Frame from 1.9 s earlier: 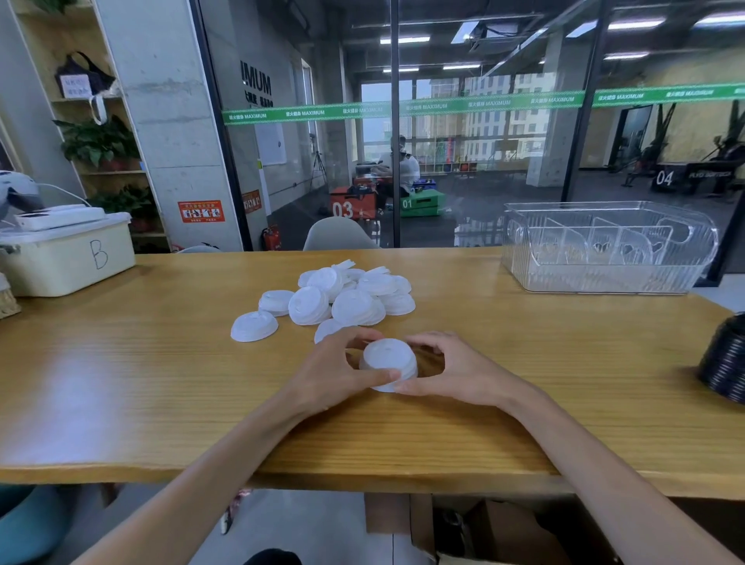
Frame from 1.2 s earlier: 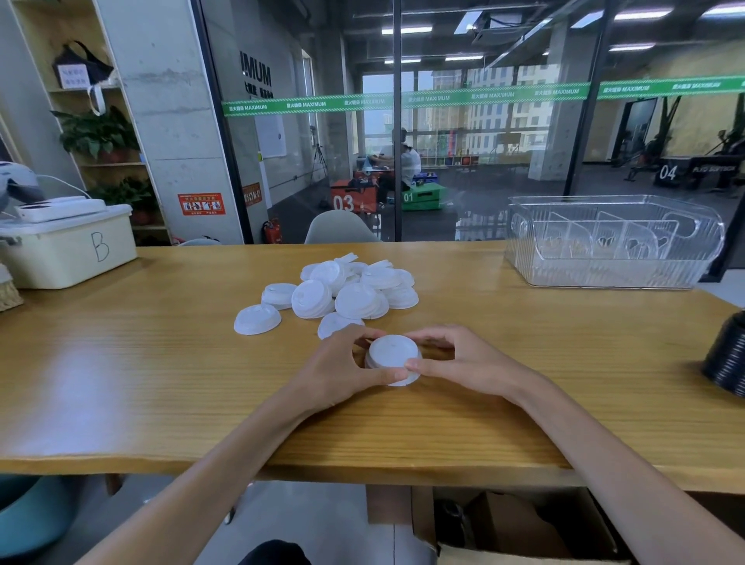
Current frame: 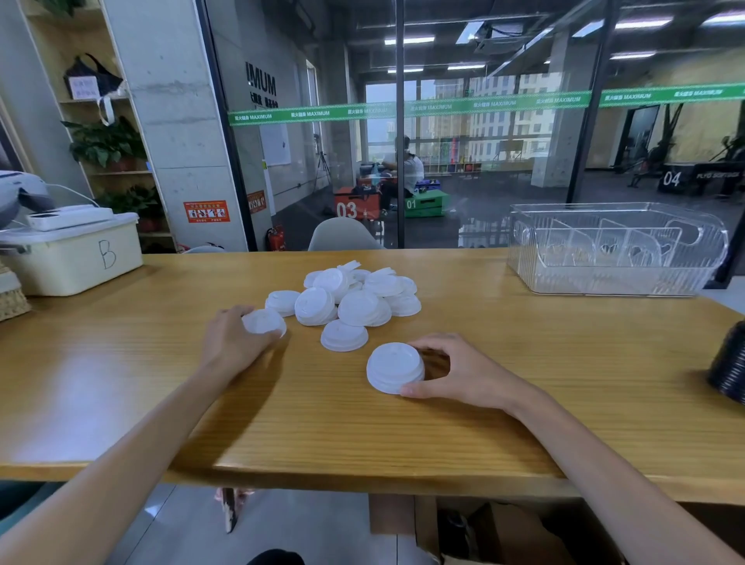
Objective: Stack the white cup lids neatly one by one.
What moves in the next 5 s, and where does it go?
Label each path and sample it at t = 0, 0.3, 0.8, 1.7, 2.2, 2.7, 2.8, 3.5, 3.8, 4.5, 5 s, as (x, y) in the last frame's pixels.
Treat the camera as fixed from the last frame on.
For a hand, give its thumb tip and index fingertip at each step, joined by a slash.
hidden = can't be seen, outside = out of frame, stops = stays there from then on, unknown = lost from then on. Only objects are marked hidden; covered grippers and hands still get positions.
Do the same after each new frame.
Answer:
white cup lid: (264, 323) (331, 333) (393, 357) (396, 357) (396, 359) (394, 359) (394, 359) hidden hidden hidden hidden
white cup lid: (343, 334) (343, 334) (343, 334) (343, 334) (343, 334) (346, 336) (338, 345) (402, 357) stops
left hand: (281, 333)/(250, 309) (352, 345)/(321, 316) (411, 369)/(380, 336) (416, 378)/(391, 344) (400, 346)/(379, 328) (357, 344)/(333, 342) (347, 353)/(330, 346) (390, 371)/(398, 332) (404, 367)/(401, 329) (393, 371)/(395, 330) (399, 372)/(394, 329)

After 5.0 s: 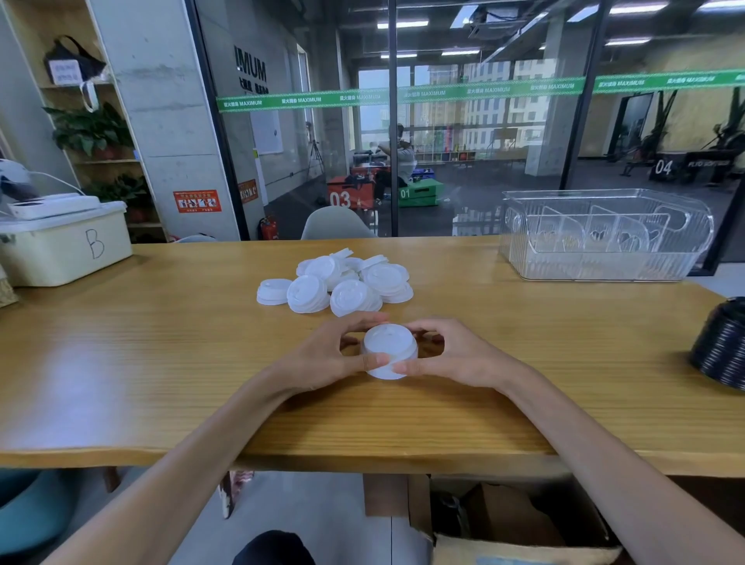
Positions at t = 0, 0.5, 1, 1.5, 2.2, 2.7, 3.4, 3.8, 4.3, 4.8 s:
white cup lid: (350, 296) (350, 296) (349, 295) (362, 293) (387, 336) (389, 338) (389, 339) (389, 339) (389, 339) hidden
white cup lid: (306, 292) (306, 292) (306, 292) (306, 292) (306, 292) (306, 292) (306, 292) (303, 291) (300, 289) (383, 326)
left hand: (390, 356)/(386, 315) (358, 314)/(348, 283) (352, 312)/(333, 278) (364, 312)/(350, 285) (383, 350)/(380, 320) (388, 354)/(380, 328) (371, 323)/(373, 318) (318, 296)/(291, 287) (314, 288)/(285, 287) (378, 336)/(379, 307)

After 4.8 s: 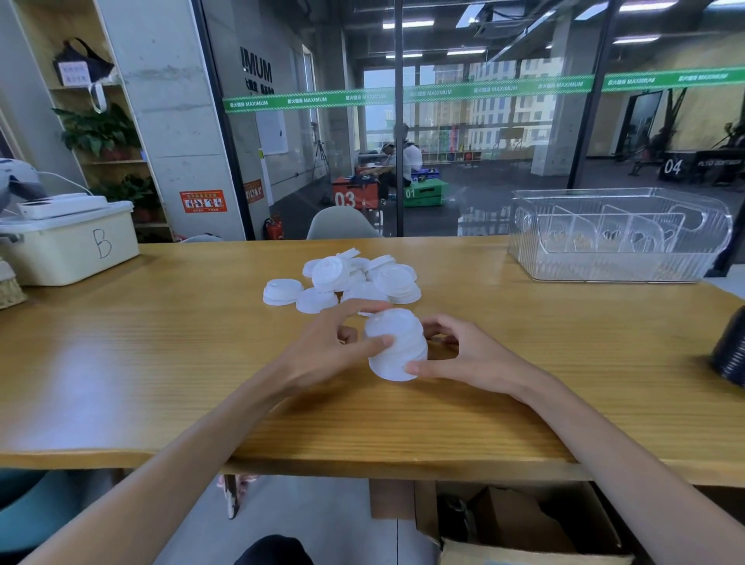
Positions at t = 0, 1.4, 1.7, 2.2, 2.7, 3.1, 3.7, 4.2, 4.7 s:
white cup lid: (283, 290) (283, 290) (283, 290) (284, 287) (276, 284) (329, 351) (354, 302) (395, 333) (395, 333)
left hand: (387, 338)/(388, 308) (390, 350)/(394, 320) (359, 305)/(362, 298) (299, 290)/(261, 276) (290, 288)/(263, 277) (319, 370)/(327, 322) (364, 327)/(349, 283) (395, 353)/(391, 312) (389, 345)/(396, 322)

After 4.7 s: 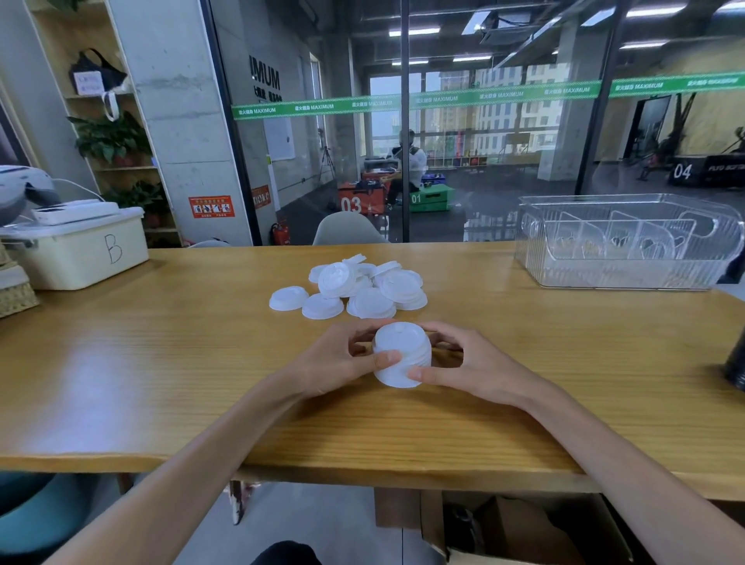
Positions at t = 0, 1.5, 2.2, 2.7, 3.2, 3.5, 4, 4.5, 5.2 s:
white cup lid: (399, 285) (398, 282) (403, 333) stops
left hand: (395, 352)/(403, 329) (400, 297)/(381, 271) (382, 341)/(396, 315) (390, 350)/(398, 318) (403, 351)/(404, 321) (403, 353)/(404, 322) (349, 298)/(351, 299) (299, 300)/(269, 279) (291, 315)/(275, 300)

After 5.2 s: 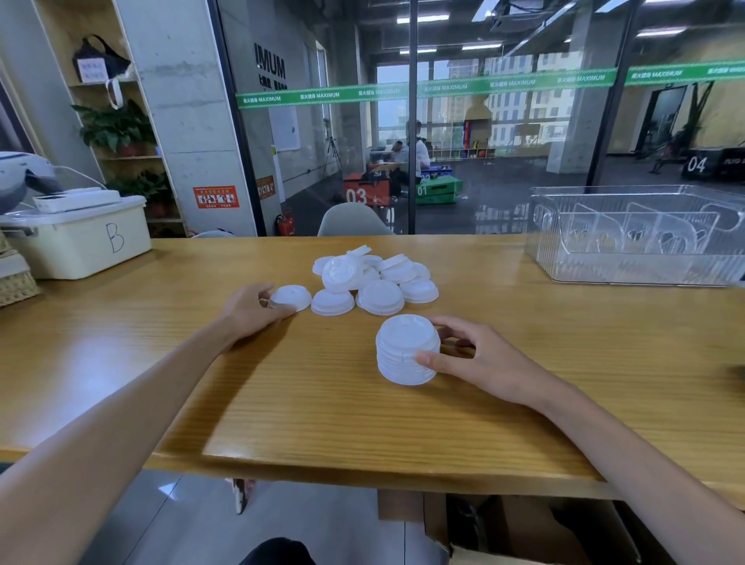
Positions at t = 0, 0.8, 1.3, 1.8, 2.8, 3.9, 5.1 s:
white cup lid: (290, 298) (383, 311) (409, 328) (408, 329) (411, 330) (411, 330) hidden
white cup lid: (341, 273) (341, 273) (341, 273) (341, 273) (341, 272) (389, 306) (407, 329)
left hand: (294, 307)/(278, 291) (398, 328)/(378, 297) (424, 344)/(408, 311) (424, 339)/(408, 310) (352, 282)/(327, 265) (388, 329)/(379, 295) (406, 342)/(403, 312)

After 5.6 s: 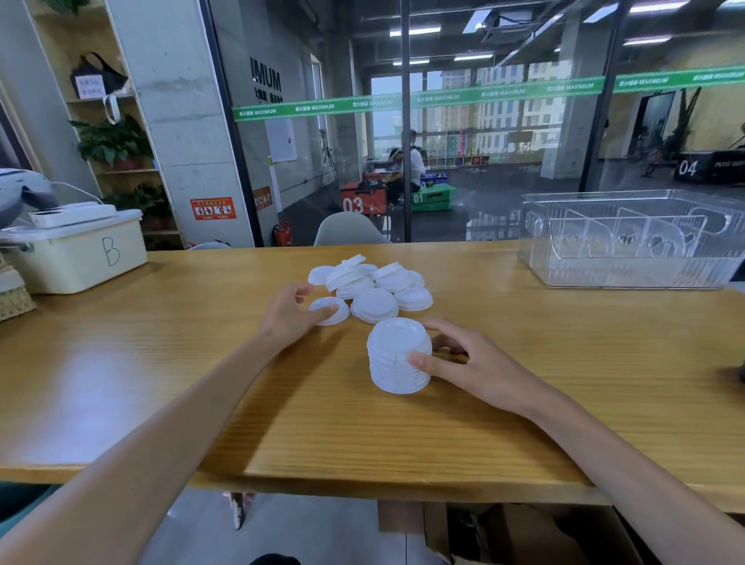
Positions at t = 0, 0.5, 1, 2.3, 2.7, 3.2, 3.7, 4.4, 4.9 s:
white cup lid: (328, 310) (327, 312) (316, 323) (398, 331) (398, 333) (397, 332) (397, 332) (397, 332) hidden
white cup lid: (374, 303) (374, 303) (374, 303) (374, 303) (374, 303) (374, 303) (375, 303) (359, 286) (395, 327)
left hand: (336, 305)/(313, 288) (337, 319)/(315, 297) (315, 332)/(311, 309) (403, 344)/(398, 313) (400, 345)/(399, 319) (360, 295)/(379, 306) (380, 321)/(363, 295) (366, 297)/(348, 280) (397, 342)/(390, 307)
right hand: (411, 356)/(406, 327) (410, 371)/(407, 326) (410, 370)/(406, 325) (412, 371)/(406, 328) (412, 372)/(407, 321) (410, 372)/(404, 322) (412, 379)/(408, 329) stops

